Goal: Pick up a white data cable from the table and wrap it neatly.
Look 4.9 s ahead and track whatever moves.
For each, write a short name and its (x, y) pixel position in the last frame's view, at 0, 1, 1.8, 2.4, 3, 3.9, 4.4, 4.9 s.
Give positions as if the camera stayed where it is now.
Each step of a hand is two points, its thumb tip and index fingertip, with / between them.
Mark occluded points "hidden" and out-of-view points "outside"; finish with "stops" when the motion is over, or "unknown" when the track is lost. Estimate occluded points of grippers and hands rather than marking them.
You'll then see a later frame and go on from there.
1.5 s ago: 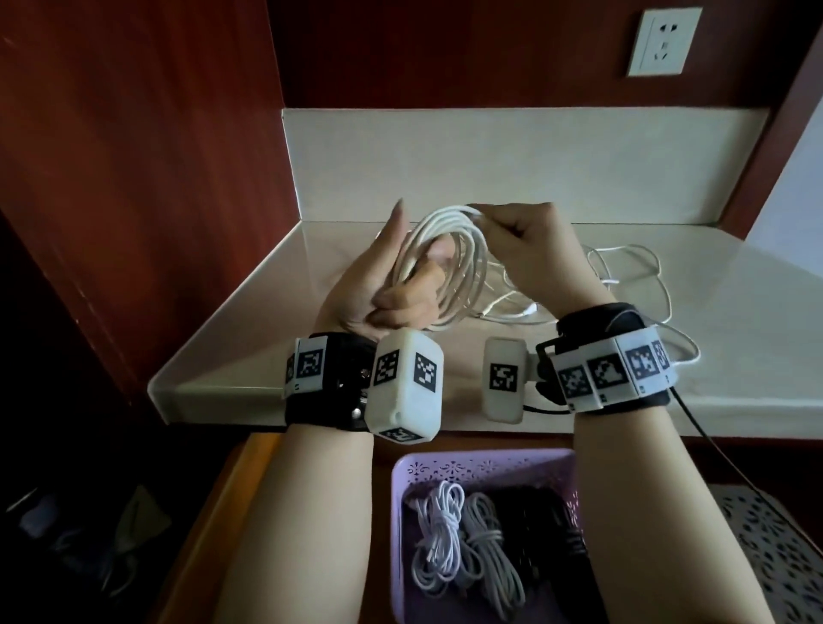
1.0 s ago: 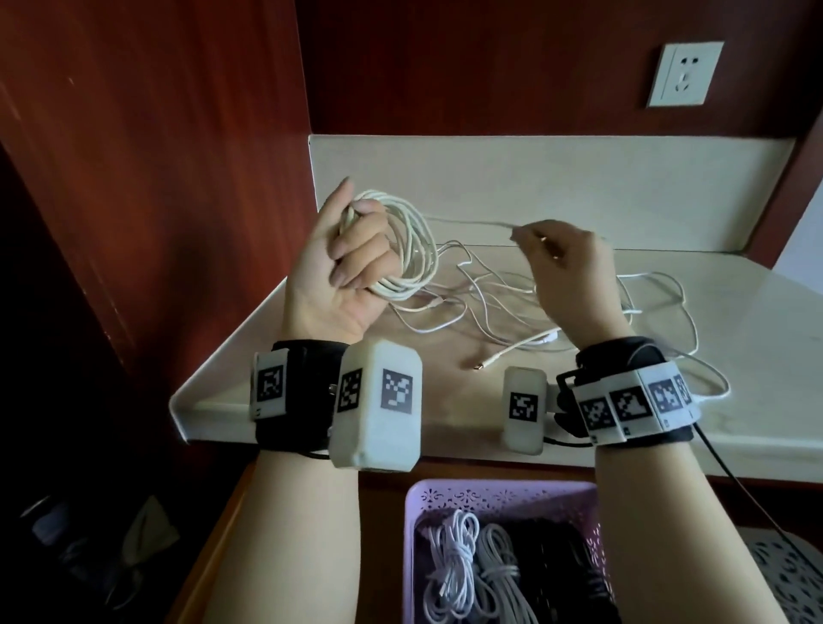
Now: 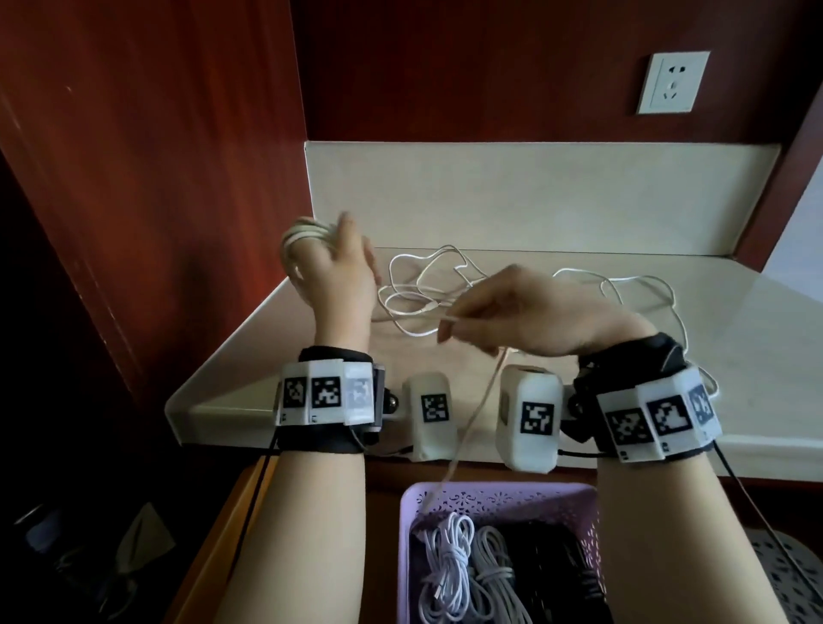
long off-white data cable: (309, 238) (447, 280) (379, 263) (408, 266) (443, 268) (345, 247) (381, 252) (457, 283)
left hand: (348, 210)/(367, 250) (444, 235)/(448, 262) (358, 219)/(348, 253) (385, 212)/(373, 239) (431, 208)/(437, 226) (299, 193)/(312, 227) (421, 262)/(416, 293) (476, 239)/(459, 288)
right hand: (445, 331)/(440, 342) (481, 252)/(482, 279) (639, 211)/(618, 203) (484, 282)/(493, 197) (476, 236)/(458, 238) (421, 327)/(396, 322) (460, 260)/(483, 266) (477, 252)/(495, 246)

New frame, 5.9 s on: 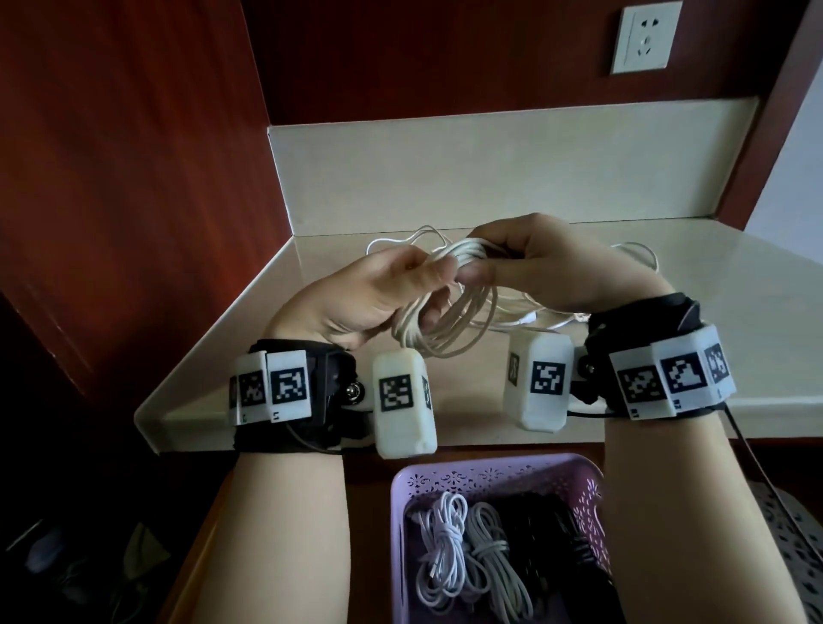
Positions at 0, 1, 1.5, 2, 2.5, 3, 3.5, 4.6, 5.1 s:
long off-white data cable: (450, 299) (464, 292) (447, 298) (447, 288) (464, 285) (467, 271) (471, 278) (462, 328) (461, 327)
left hand: (483, 248)/(466, 289) (492, 305)/(503, 323) (460, 326)/(449, 311) (462, 308)/(440, 240) (482, 328)/(466, 247) (471, 317)/(456, 307) (460, 327)/(457, 313) (410, 338)/(425, 337) (430, 368)/(445, 342)
right hand: (450, 275)/(462, 279) (479, 207)/(480, 220) (447, 202)/(443, 252) (431, 228)/(465, 281) (471, 231)/(507, 249) (483, 226)/(518, 242) (484, 228)/(519, 249) (459, 262)/(457, 258) (461, 254)/(460, 267)

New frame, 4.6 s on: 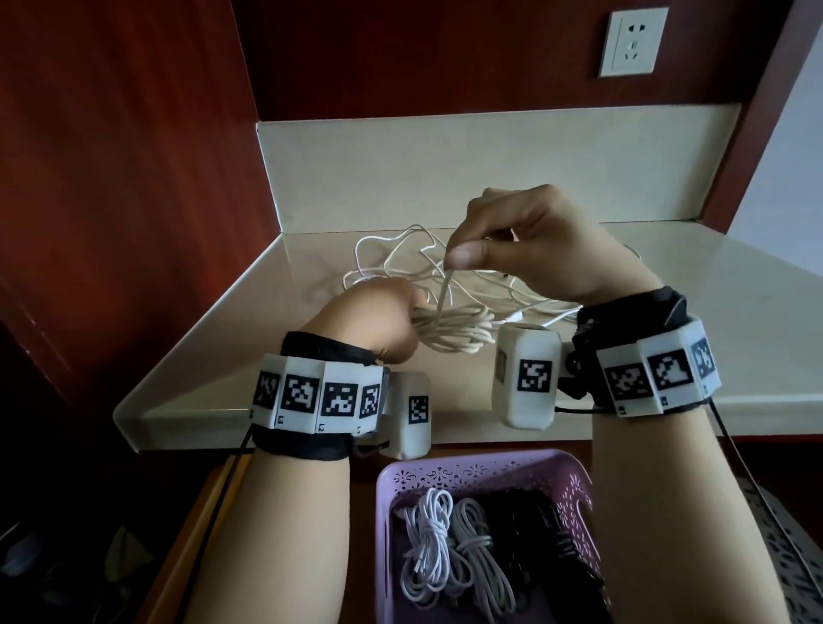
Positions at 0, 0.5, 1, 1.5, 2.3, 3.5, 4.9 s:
long off-white data cable: (447, 325) (446, 324) (384, 220) (399, 238) (436, 271) (408, 286) (397, 219)
left hand: (396, 336)/(411, 335) (415, 365)/(430, 339) (395, 278)/(379, 265) (357, 245)/(370, 225) (403, 294)/(405, 276) (373, 262)/(399, 263) (388, 201)/(425, 198)
right hand: (443, 259)/(442, 254) (447, 252)/(445, 264) (410, 256)/(425, 287) (416, 267)/(419, 284) (412, 225)/(432, 219) (427, 255)/(426, 261) (444, 174)/(440, 151)

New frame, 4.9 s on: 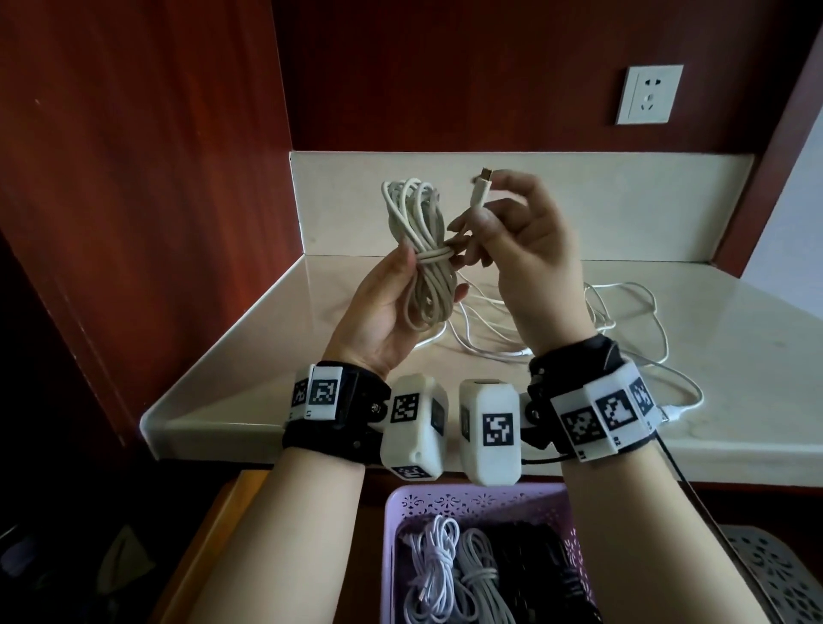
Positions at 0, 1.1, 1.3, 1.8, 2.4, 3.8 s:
long off-white data cable: (424, 253) (433, 264) (438, 264) (447, 280) (435, 275) (429, 319)
left hand: (419, 237)/(450, 235) (422, 254)/(432, 224) (433, 252)/(437, 217) (435, 261)/(462, 246) (419, 253)/(455, 262) (420, 297)/(445, 286)
right hand: (472, 215)/(469, 194) (459, 249)/(461, 253) (464, 248)/(459, 253) (459, 259)/(447, 257) (449, 266)/(448, 253) (443, 275)/(407, 301)

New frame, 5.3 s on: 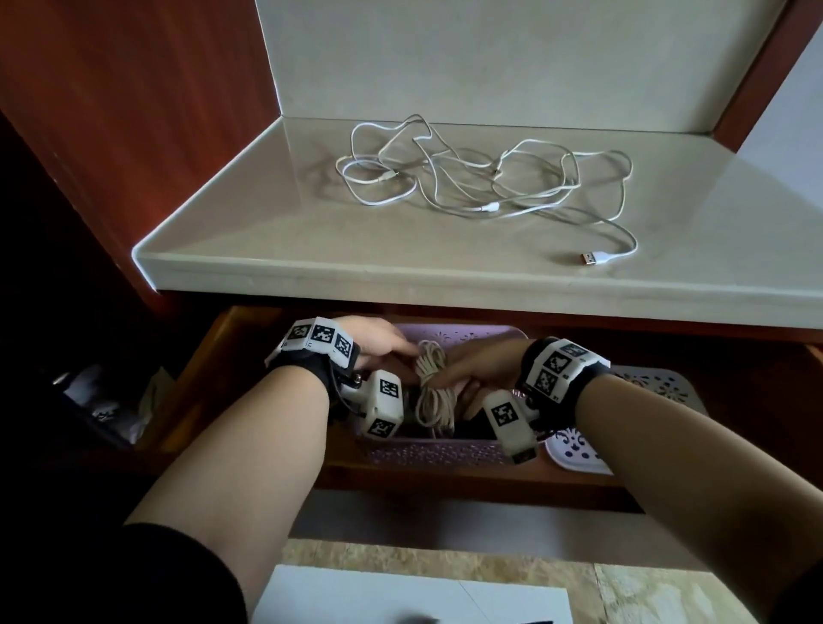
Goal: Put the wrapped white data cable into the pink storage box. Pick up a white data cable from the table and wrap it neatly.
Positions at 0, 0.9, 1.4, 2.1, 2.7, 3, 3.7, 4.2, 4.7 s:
long off-white data cable: (435, 389) (421, 452) (408, 445) stops
white USB data cable: (508, 193) (508, 193) (508, 193) (508, 193) (516, 149) (464, 76) (416, 39) (438, 55) (454, 91)
left hand: (424, 355)/(421, 368) (387, 446)/(396, 446) (397, 393)/(406, 389) (451, 207)/(460, 205) (437, 143)/(439, 132) (370, 26)/(371, 21) (363, 87)/(366, 80) (447, 126)/(453, 146) (463, 127)/(473, 135)
right hand: (425, 396)/(431, 399) (437, 452)/(428, 443) (435, 409)/(415, 405) (505, 190)/(496, 197) (572, 245)/(608, 237) (553, 202)/(554, 195) (448, 120)/(452, 137) (476, 100)/(484, 120) (467, 126)/(463, 133)

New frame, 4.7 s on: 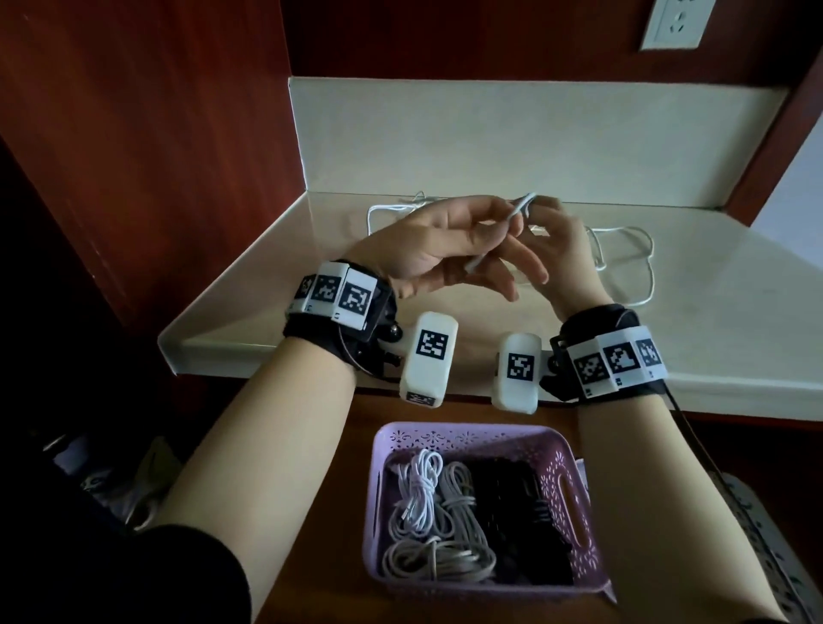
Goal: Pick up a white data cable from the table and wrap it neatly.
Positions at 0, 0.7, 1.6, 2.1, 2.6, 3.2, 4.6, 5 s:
white USB data cable: (512, 219) (408, 192) (416, 211) (428, 200) (343, 164) (365, 215) (465, 86) (466, 11)
left hand: (503, 232)/(516, 241) (342, 155)/(363, 147) (378, 200)/(383, 218) (440, 199)/(478, 235) (308, 109)/(396, 115) (292, 142)/(293, 111) (368, 52)/(380, 64) (334, 11)/(335, 18)
right hand: (498, 218)/(493, 223) (449, 238)/(438, 243) (450, 195)/(464, 194) (466, 167)/(493, 203) (422, 248)/(408, 240) (428, 231)/(420, 227) (549, 162)/(560, 170) (570, 100)/(602, 88)

